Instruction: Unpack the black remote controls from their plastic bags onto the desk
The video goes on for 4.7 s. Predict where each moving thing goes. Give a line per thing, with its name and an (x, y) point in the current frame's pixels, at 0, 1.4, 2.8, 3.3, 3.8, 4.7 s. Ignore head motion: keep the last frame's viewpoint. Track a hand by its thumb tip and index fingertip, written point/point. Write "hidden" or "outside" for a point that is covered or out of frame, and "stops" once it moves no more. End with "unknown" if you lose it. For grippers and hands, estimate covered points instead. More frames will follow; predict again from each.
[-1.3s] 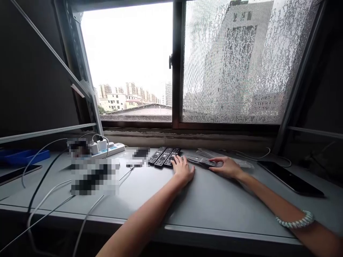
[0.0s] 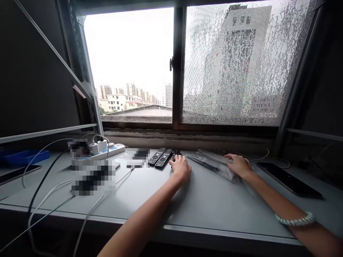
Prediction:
black remote control: (176, 157) (177, 147) (233, 144) (225, 149) (235, 156) (261, 175)
clear plastic bag: (215, 166) (195, 157) (198, 168) (196, 163) (194, 165) (188, 168)
left hand: (189, 165)/(185, 161) (184, 154)/(173, 143) (218, 184)/(215, 172) (212, 175)/(210, 167) (211, 174)/(211, 171) (218, 172)/(215, 167)
right hand: (229, 162)/(224, 157) (206, 169)/(201, 162) (228, 141)/(222, 140) (224, 143)/(224, 147) unknown

